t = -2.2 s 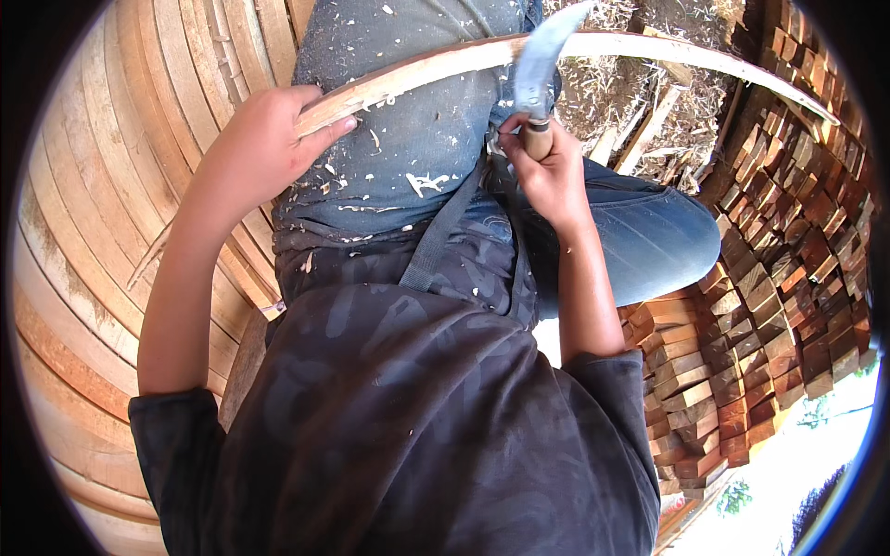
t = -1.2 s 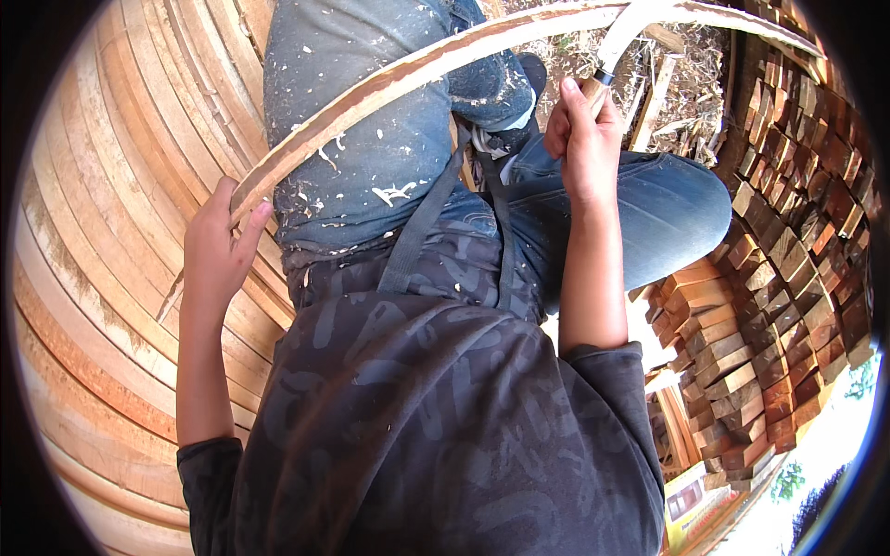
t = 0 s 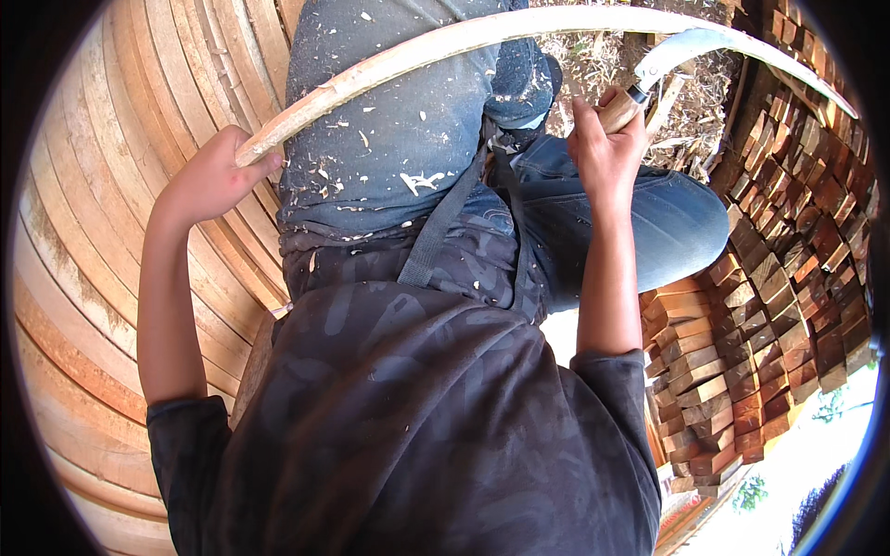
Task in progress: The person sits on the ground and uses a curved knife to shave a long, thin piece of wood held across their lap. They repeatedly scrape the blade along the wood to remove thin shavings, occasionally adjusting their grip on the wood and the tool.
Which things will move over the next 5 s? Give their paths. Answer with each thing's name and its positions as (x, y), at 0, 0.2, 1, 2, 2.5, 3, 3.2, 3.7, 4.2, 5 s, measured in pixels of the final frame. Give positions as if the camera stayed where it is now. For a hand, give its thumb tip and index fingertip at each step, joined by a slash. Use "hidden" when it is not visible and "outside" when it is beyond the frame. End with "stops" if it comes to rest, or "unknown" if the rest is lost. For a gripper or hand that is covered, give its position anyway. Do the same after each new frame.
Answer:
long thin wooden stick: (480, 31) (483, 31) (484, 10) (488, 9) (486, 9) (482, 15) (483, 18) (484, 20) (482, 23) (494, 20)
curved knife with wooden handle: (654, 67) (721, 113) (561, 46) (719, 80) (606, 23) (563, 50) (647, 32) (677, 49) (697, 59) (746, 85)
left hand: (279, 159)/(247, 159) (284, 162)/(253, 158) (280, 179)/(267, 168) (279, 176)/(269, 164) (277, 177)/(265, 166) (284, 175)/(273, 163) (284, 176)/(274, 164) stops
right hand: (577, 101)/(591, 108) (630, 108)/(635, 113) (549, 102)/(550, 96) (614, 89)/(624, 88) (586, 90)/(590, 85) (569, 111)/(570, 109) (613, 92)/(615, 86) (614, 92)/(620, 90) (636, 94)/(641, 95) (671, 84)/(682, 100)

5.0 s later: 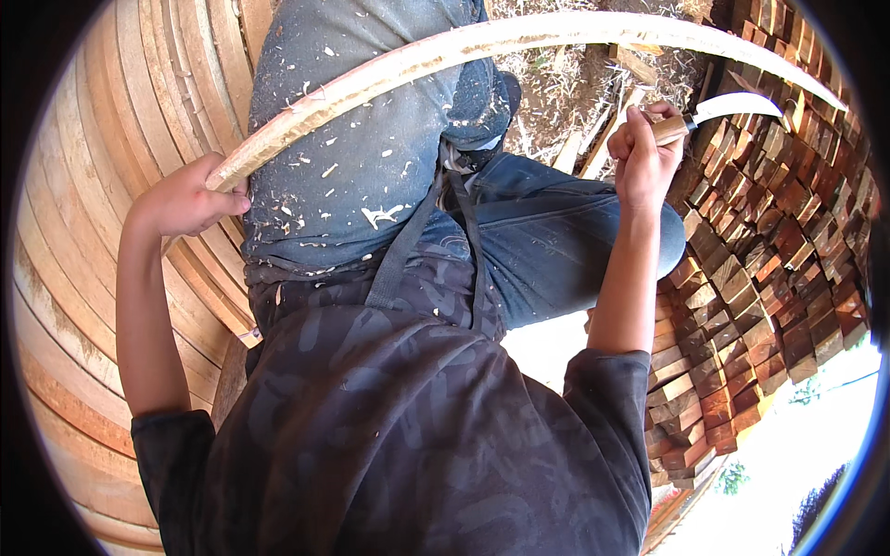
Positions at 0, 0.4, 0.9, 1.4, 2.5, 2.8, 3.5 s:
long thin wooden stick: (459, 44) (458, 43) (462, 42) (464, 43) (504, 30) (505, 20) (491, 19)
curved knife with wooden handle: (709, 110) (657, 72) (672, 72) (667, 72) (730, 109) (628, 43) (621, 50)
right hand: (633, 110)/(642, 125) (605, 109)/(613, 109) (616, 108)/(622, 111) (619, 110)/(625, 111) (652, 96)/(659, 100) (590, 93)/(597, 94) (575, 94)/(581, 94)

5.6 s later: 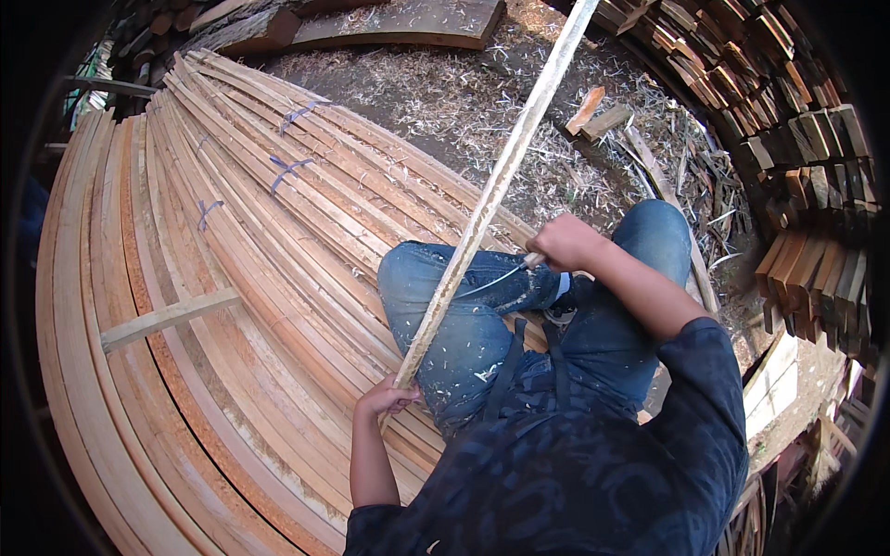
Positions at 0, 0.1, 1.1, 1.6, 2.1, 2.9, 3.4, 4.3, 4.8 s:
long thin wooden stick: (489, 204) (491, 200) (501, 227) (508, 215) (514, 210) (479, 293) (483, 290) (463, 313) (450, 322)
curved knife with wooden handle: (503, 277) (500, 276) (561, 158) (518, 195) (513, 236) (545, 211) (539, 227) (539, 205) (511, 247)
left hand: (419, 393)/(416, 387) (422, 390)/(418, 384) (425, 387)/(421, 367) (423, 384)/(417, 365) (431, 385)/(422, 365) (428, 393)/(422, 379) (422, 396)/(419, 381) (423, 391)/(418, 371) (423, 379)/(414, 370)
right hand: (545, 246)/(540, 241) (547, 256)/(541, 248) (552, 212)/(554, 206) (534, 235)/(532, 228) (556, 253)/(553, 245) (558, 245)/(561, 245) (549, 259)/(551, 259) (538, 254)/(540, 248) (528, 291)/(526, 278)

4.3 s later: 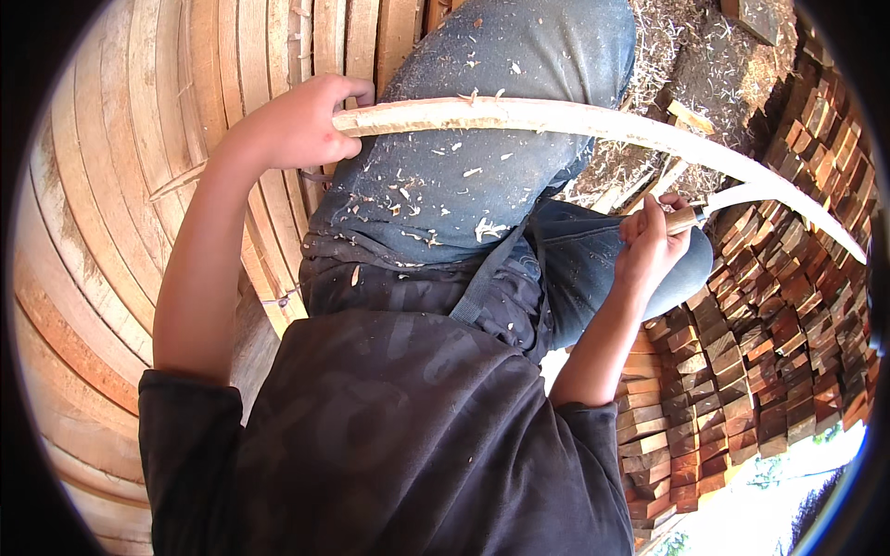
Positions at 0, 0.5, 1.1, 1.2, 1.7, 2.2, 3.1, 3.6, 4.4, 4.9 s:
long thin wooden stick: (515, 114) (509, 115) (495, 111) (494, 112) (506, 113) (512, 116) (489, 116) (469, 122) (481, 110) (465, 110)
curved knife with wooden handle: (719, 202) (687, 193) (535, 160) (606, 154) (621, 173) (577, 158) (516, 149) (545, 152) (519, 170) (451, 187)
left hand: (340, 145)/(356, 107) (370, 135)/(371, 111) (380, 129)/(377, 105) (374, 133)/(371, 108) (370, 130)/(367, 108) (371, 128)/(364, 111) (362, 153)/(354, 104) (229, 191)/(207, 200) (243, 183)/(219, 198) (246, 188)/(225, 199)
right hand: (653, 195)/(660, 196) (645, 235)/(642, 210) (557, 224)/(569, 194) (592, 219)/(600, 188) (597, 234)/(606, 201) (572, 225)/(584, 194) (516, 224)/(528, 190) (543, 222)/(557, 190) (526, 240)/(541, 208) (484, 246)/(492, 208)

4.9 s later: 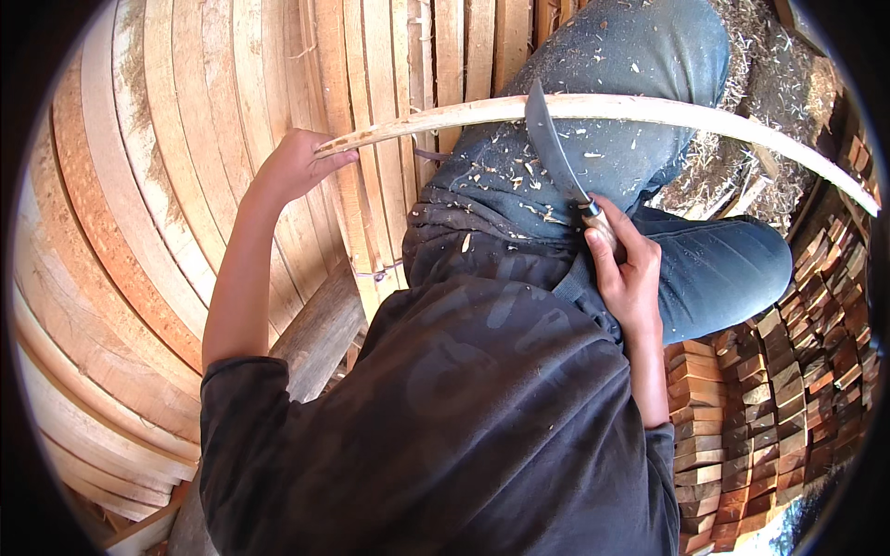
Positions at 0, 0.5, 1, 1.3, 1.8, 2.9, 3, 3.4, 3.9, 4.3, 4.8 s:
long thin wooden stick: (570, 107) (571, 106) (585, 111) (586, 110) (614, 96) (605, 93) (606, 95) (605, 97) (612, 102) (612, 98) (603, 101)
curved knife with wooden handle: (563, 172) (603, 157) (676, 142) (646, 138) (693, 155) (802, 216) (754, 181) (728, 174) (753, 188) (753, 175) (780, 189)
left hand: (356, 158)/(330, 168) (351, 157)/(327, 168) (349, 161)/(327, 170) (347, 160)/(324, 166) (334, 159)/(317, 165) (332, 155)/(317, 162) (336, 152)/(322, 157) (330, 155)/(314, 163) (334, 155)/(318, 163) (339, 151)/(319, 157) (346, 149)/(324, 158)
right hand: (592, 231)/(600, 196) (612, 218)/(630, 184) (648, 207)/(663, 181) (621, 211)/(644, 185) (640, 214)/(668, 195) (769, 248)/(778, 241) (728, 230)/(741, 217) (730, 231)/(743, 212) (738, 239)/(752, 225) (733, 223)/(744, 207) (745, 232)/(752, 215)

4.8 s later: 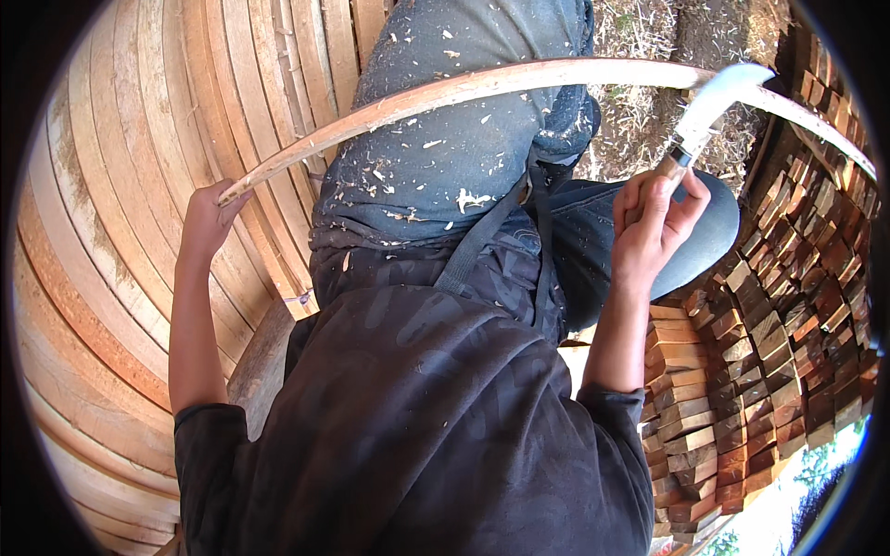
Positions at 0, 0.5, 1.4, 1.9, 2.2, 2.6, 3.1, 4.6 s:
long thin wooden stick: (494, 81) (483, 84) (477, 87) (482, 82) (482, 75) (474, 71) (503, 63) (505, 41)
curved knife with wooden handle: (697, 125) (657, 111) (441, 189) (616, 111) (651, 104) (546, 118) (514, 118) (680, 110)
left hand: (249, 190)/(234, 201) (247, 195)/(235, 205) (253, 194)/(238, 201) (254, 190)/(238, 200) (251, 188)/(229, 208) (248, 187)/(219, 210) stops
right hand: (658, 185)/(667, 163) (604, 178)/(621, 153) (494, 223)/(493, 188) (591, 180)/(605, 154) (595, 168)/(616, 139) (550, 187)/(573, 160) (532, 186)/(546, 157) (586, 170)/(605, 141)

